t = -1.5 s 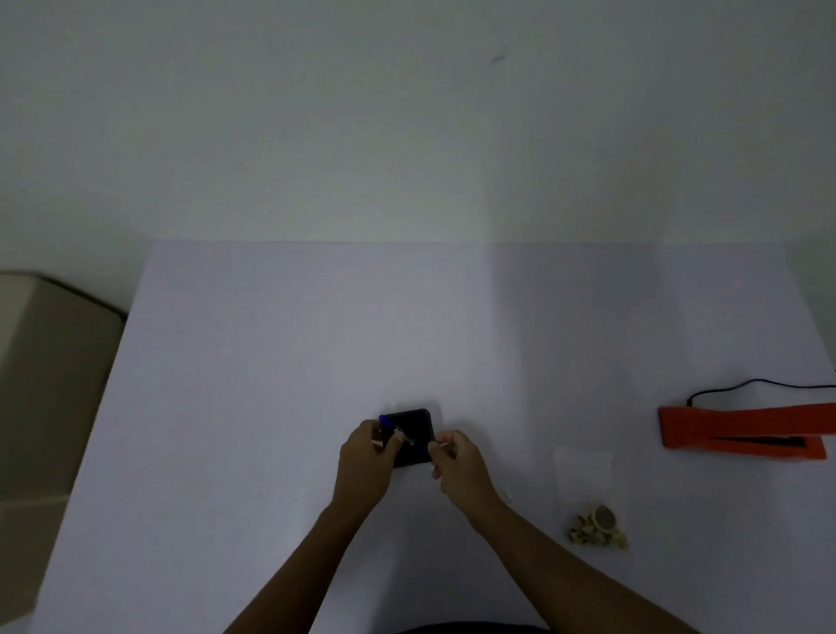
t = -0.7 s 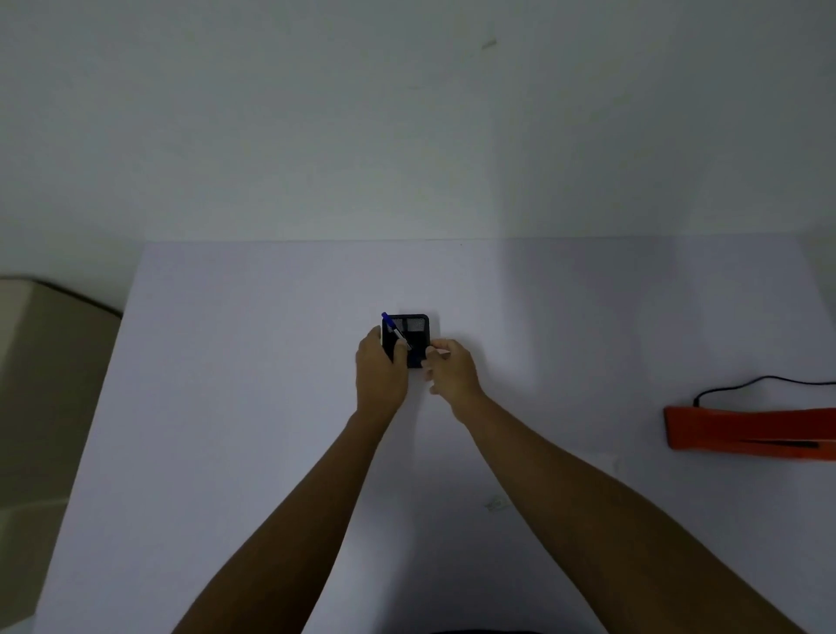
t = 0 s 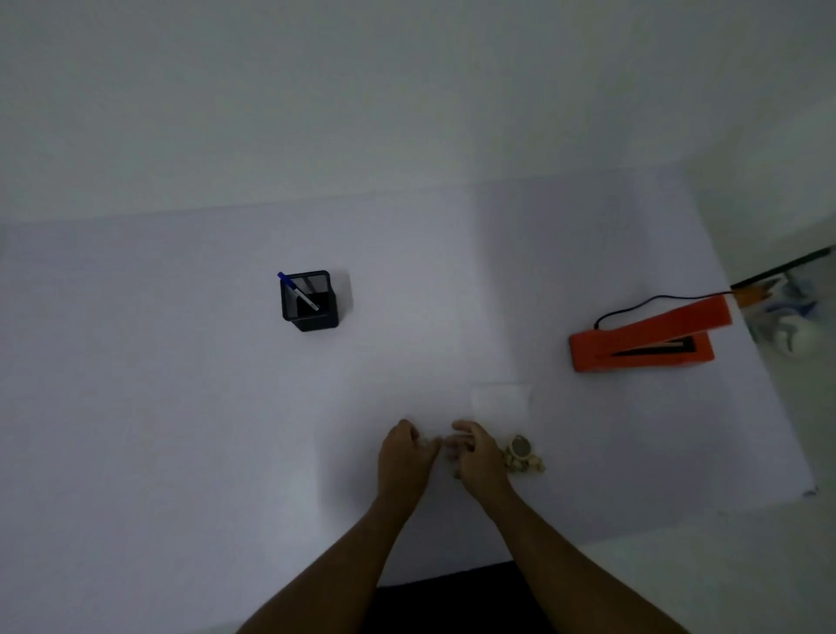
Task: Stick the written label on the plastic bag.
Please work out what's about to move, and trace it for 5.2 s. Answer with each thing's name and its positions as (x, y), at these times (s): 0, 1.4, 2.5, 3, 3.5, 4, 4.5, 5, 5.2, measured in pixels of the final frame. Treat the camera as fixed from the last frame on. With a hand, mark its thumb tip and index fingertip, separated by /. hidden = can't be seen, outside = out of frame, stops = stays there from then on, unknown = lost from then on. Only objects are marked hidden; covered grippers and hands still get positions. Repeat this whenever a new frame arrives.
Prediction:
small white written label: (435, 442) (399, 444) (518, 411) (513, 415) (513, 416) (513, 418) (513, 420) (509, 420) (517, 419)
left hand: (440, 438)/(419, 445) (387, 450)/(393, 433) (510, 412)/(511, 424) (500, 419)/(502, 426) (498, 421)/(502, 426) (511, 416)/(496, 429) (496, 419)/(490, 422) (488, 421)/(491, 422) (509, 410)/(494, 421)
right hand: (466, 446)/(452, 431) (412, 455)/(410, 432) (524, 412)/(526, 416) (519, 415)/(524, 421) (523, 415)/(532, 419) (516, 419)/(526, 420) (529, 418)/(532, 413) (517, 413)/(531, 411) (524, 412)/(531, 413)

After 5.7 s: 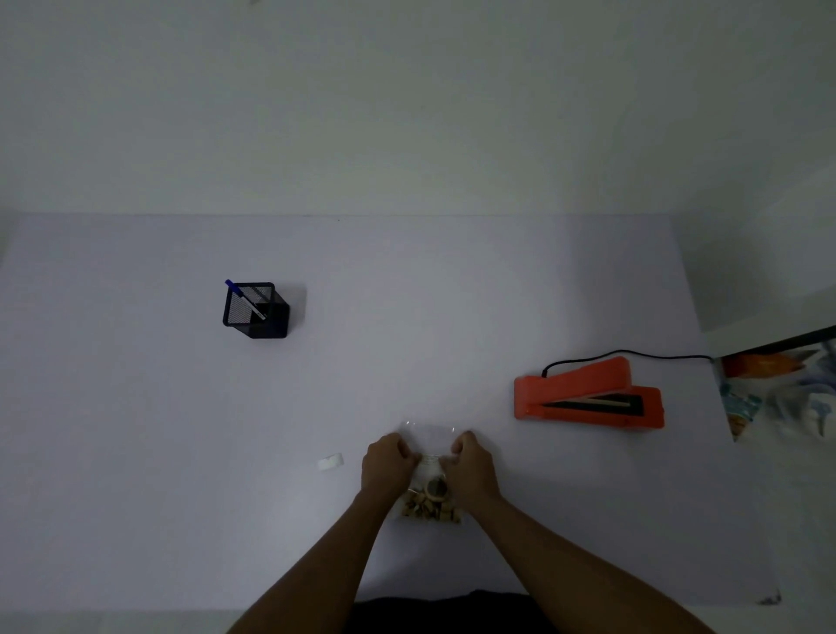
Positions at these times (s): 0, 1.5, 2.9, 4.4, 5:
small white written label: (431, 461) (432, 460) (406, 333) stops
clear plastic bag of brass fittings: (431, 475) (431, 475) (407, 345) stops
left hand: (418, 453)/(408, 457) (413, 456)/(409, 457) (386, 356)/(377, 364) (543, 389)/(529, 395) (575, 362)/(535, 362)
right hand: (448, 460)/(455, 456) (451, 459)/(453, 459) (427, 368)/(427, 363) (604, 445)/(595, 449) (656, 395)/(646, 397)

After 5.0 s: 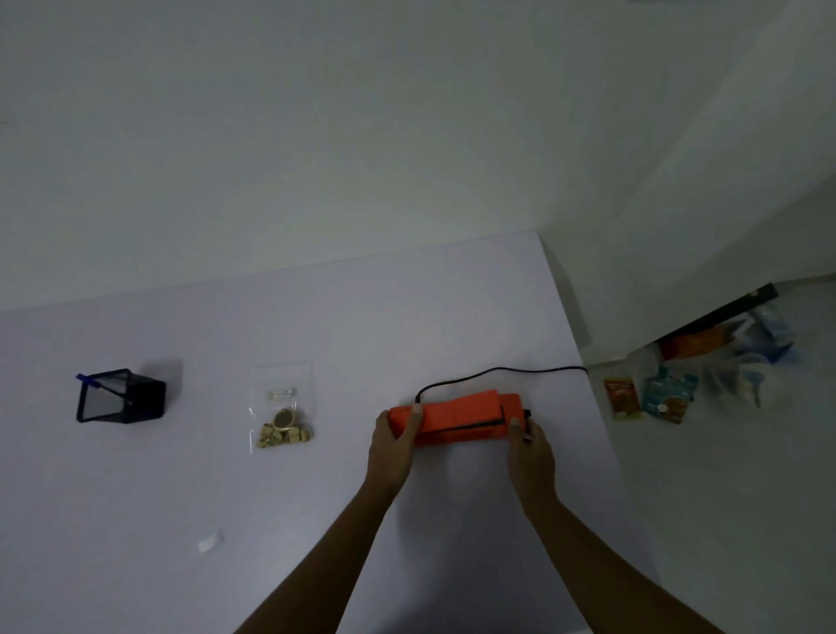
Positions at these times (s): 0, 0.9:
orange heat sealer: (457, 418) (443, 346)
left hand: (417, 407)/(395, 407) (385, 347)/(356, 339)
right hand: (516, 421)/(516, 421) (488, 377)/(495, 361)

